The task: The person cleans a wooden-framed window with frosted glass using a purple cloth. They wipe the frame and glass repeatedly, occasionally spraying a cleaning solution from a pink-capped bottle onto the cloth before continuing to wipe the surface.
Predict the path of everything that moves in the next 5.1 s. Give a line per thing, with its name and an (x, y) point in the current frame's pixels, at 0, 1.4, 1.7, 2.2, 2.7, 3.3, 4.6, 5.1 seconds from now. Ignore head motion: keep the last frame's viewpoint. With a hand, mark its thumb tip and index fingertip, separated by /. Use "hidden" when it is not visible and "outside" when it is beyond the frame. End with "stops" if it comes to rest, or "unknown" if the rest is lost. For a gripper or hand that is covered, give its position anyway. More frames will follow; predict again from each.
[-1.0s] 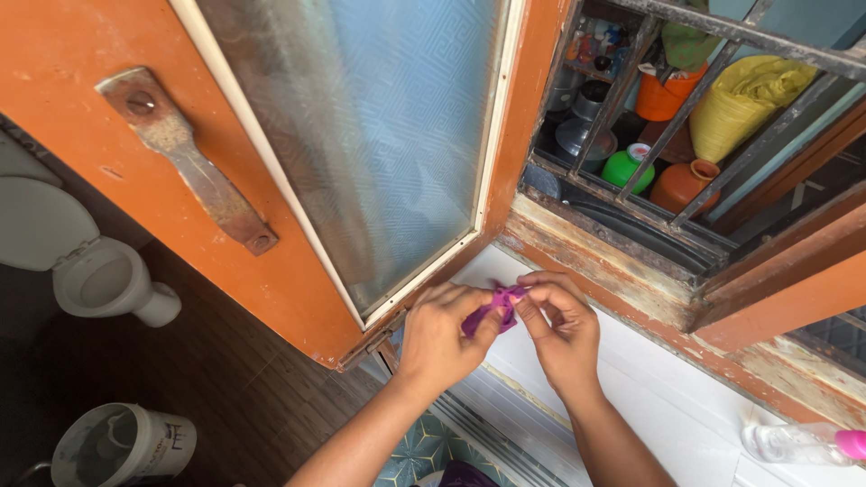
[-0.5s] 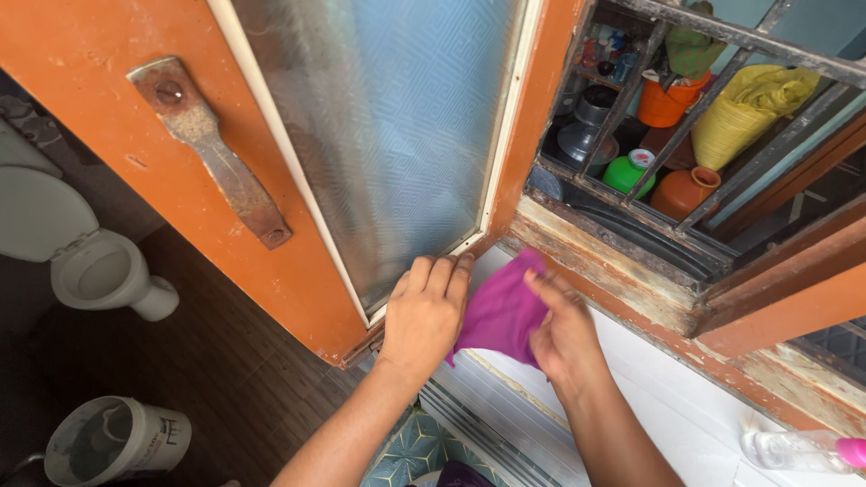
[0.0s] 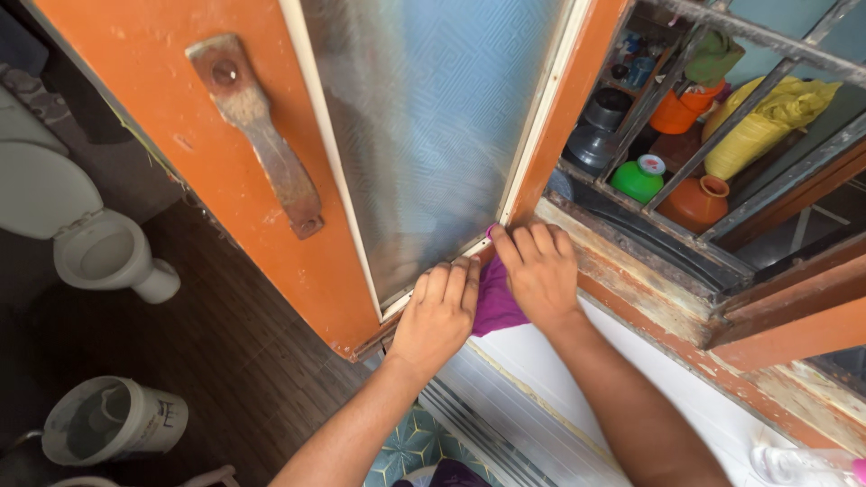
purple cloth: (495, 295) (496, 292) (487, 302) (516, 310) (535, 312) (548, 323) (493, 390) (462, 397)
clear spray bottle with pink cap: (812, 467) (812, 467) (812, 467) (812, 467) (812, 467) (812, 467) (535, 289) (510, 273)
orange wooden window shutter with frosted glass: (386, 142) (397, 141) (404, 141) (394, 142) stops
left hand: (463, 296)/(469, 255) (464, 296)/(469, 256) (465, 297)/(468, 257) (467, 298)/(472, 259) (513, 325)/(507, 298) (541, 325)/(531, 294) (499, 355)/(504, 361) (472, 360)/(478, 365)
right hand: (507, 253)/(495, 228) (508, 253)/(495, 229) (504, 253)/(498, 228) (532, 266)/(526, 257) (556, 281)/(546, 264) (580, 289)/(575, 269) (520, 290)/(534, 243) (503, 275)/(513, 231)

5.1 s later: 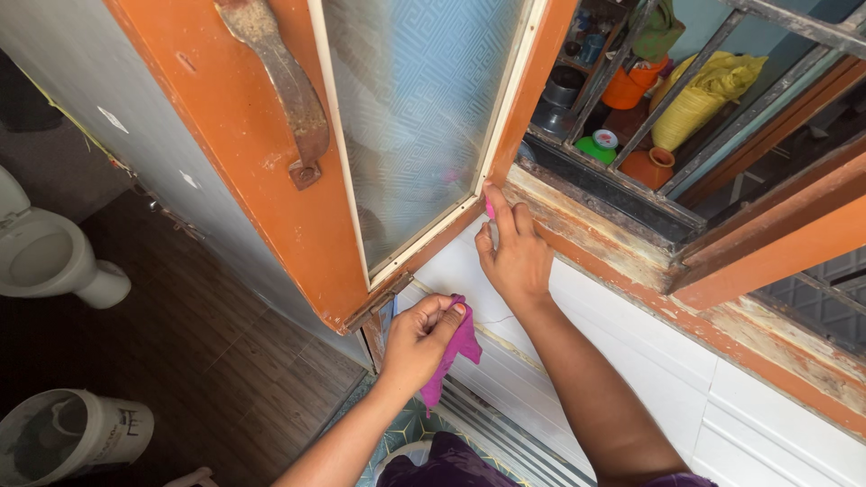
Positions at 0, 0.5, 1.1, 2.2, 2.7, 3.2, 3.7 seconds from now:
purple cloth: (453, 346) (483, 353) (446, 362) (456, 360) (490, 314) (509, 299) (482, 209)
clear spray bottle with pink cap: (492, 225) (561, 263) (479, 236) (497, 242) (645, 306) (661, 304) (661, 304)
orange wooden window shutter with frosted glass: (372, 101) (372, 101) (372, 101) (372, 101) (372, 101) (387, 92) (385, 81)
left hand: (460, 311)/(466, 316) (494, 317)/(498, 321) (455, 325)/(460, 331) (464, 325)/(470, 328) (487, 291)/(497, 292) (481, 269)/(476, 249) (460, 264)/(462, 248)
right hand: (485, 229)/(494, 184) (525, 259)/(582, 217) (467, 232)/(477, 192) (488, 239)/(513, 192) (626, 299)/(679, 289) (531, 261)/(529, 252) (490, 202)/(490, 188)

